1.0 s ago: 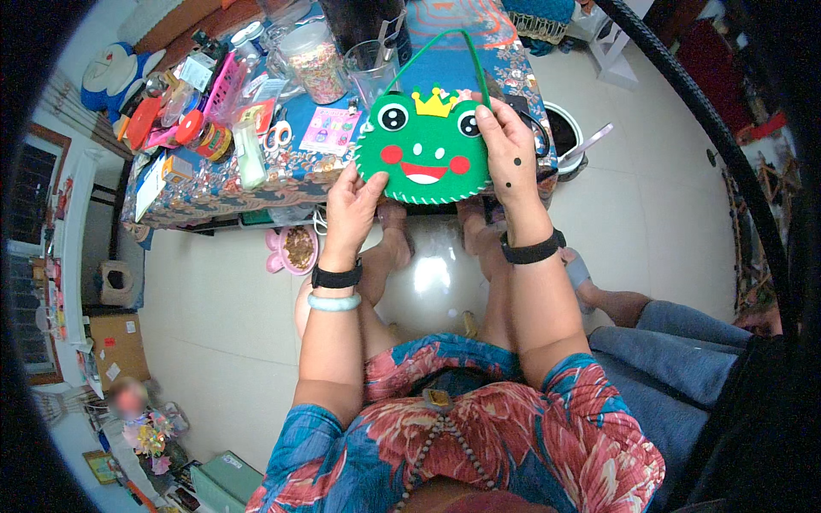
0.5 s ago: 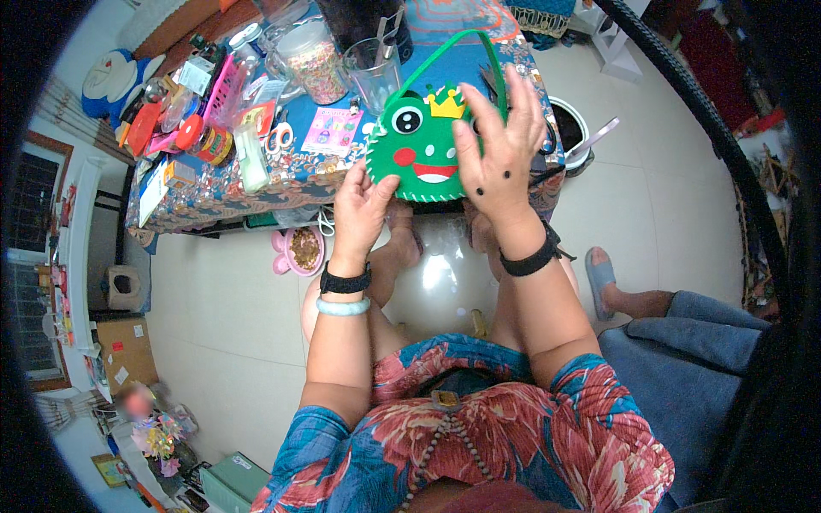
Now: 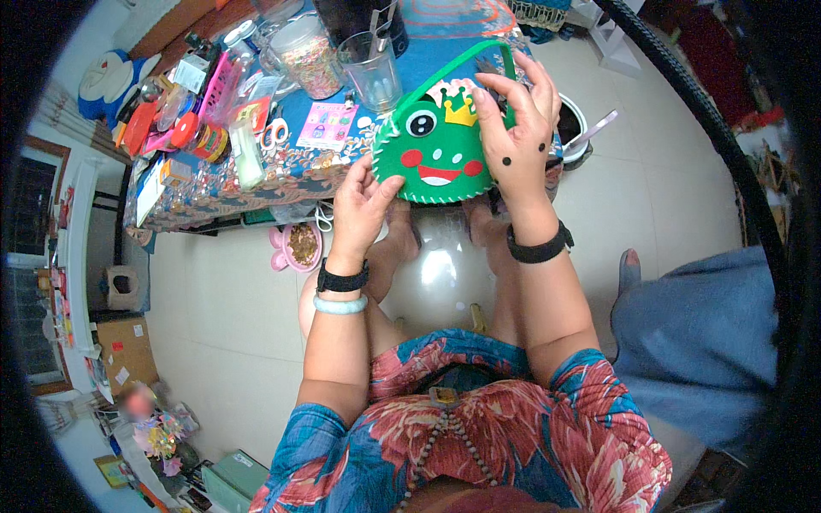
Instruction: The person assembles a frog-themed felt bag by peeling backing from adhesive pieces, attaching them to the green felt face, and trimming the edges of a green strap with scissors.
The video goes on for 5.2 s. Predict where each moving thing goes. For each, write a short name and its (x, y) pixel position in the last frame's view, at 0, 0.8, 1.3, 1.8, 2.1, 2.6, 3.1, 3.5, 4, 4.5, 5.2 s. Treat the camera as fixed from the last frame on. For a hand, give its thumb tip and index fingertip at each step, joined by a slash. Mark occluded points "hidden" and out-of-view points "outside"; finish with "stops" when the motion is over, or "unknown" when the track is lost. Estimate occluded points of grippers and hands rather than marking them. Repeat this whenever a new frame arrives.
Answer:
green felt frog bag: (436, 150) (441, 149) (436, 143) (442, 152) (446, 152) (428, 143) (424, 137) (454, 161) (448, 146) (425, 139) (434, 132)
left hand: (399, 179)/(388, 153) (396, 179)/(384, 156) (389, 170)/(385, 150) (392, 174)/(377, 141) (394, 173)/(380, 141) (378, 167)/(370, 140) (379, 170)/(357, 140) (418, 189)/(378, 135) (433, 184)/(403, 141) (406, 178)/(381, 141) (414, 181)/(388, 146)
right hand: (475, 99)/(477, 87) (620, 104)/(613, 96) (598, 92)/(575, 83) (504, 97)/(483, 98) (513, 108)/(492, 109) (501, 107)/(489, 105) (486, 107)/(471, 103) (520, 90)/(502, 94) (539, 91)/(516, 95) (515, 100)/(511, 99) (478, 126)/(480, 117)

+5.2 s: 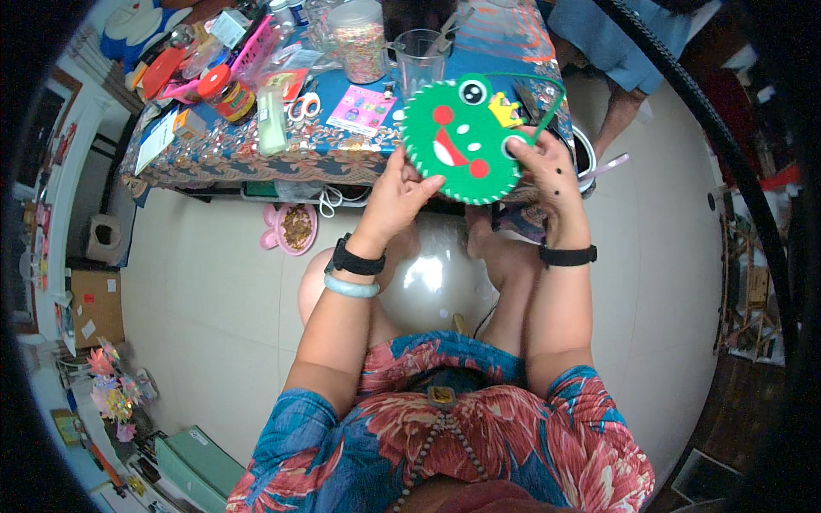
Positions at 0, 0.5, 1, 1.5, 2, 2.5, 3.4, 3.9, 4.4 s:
green felt frog bag: (463, 139) (496, 119) stops
pale green plastic case: (271, 119) (271, 119) (271, 119) (275, 106) (273, 82) stops
left hand: (440, 180)/(417, 142) (436, 199)/(428, 164) (392, 204)/(391, 166) (287, 137)/(270, 113) (260, 130)/(252, 118) (356, 302)/(337, 264) (364, 286)/(345, 253) (421, 343)/(424, 334) (423, 343)/(424, 333)
right hand: (511, 141)/(510, 133) (561, 119)/(573, 124) (569, 206)/(565, 192) (508, 266)/(512, 247) (508, 264)/(513, 250) (470, 272)/(474, 254) (480, 287)/(485, 266) (514, 178)/(555, 166) (526, 154)/(567, 124)

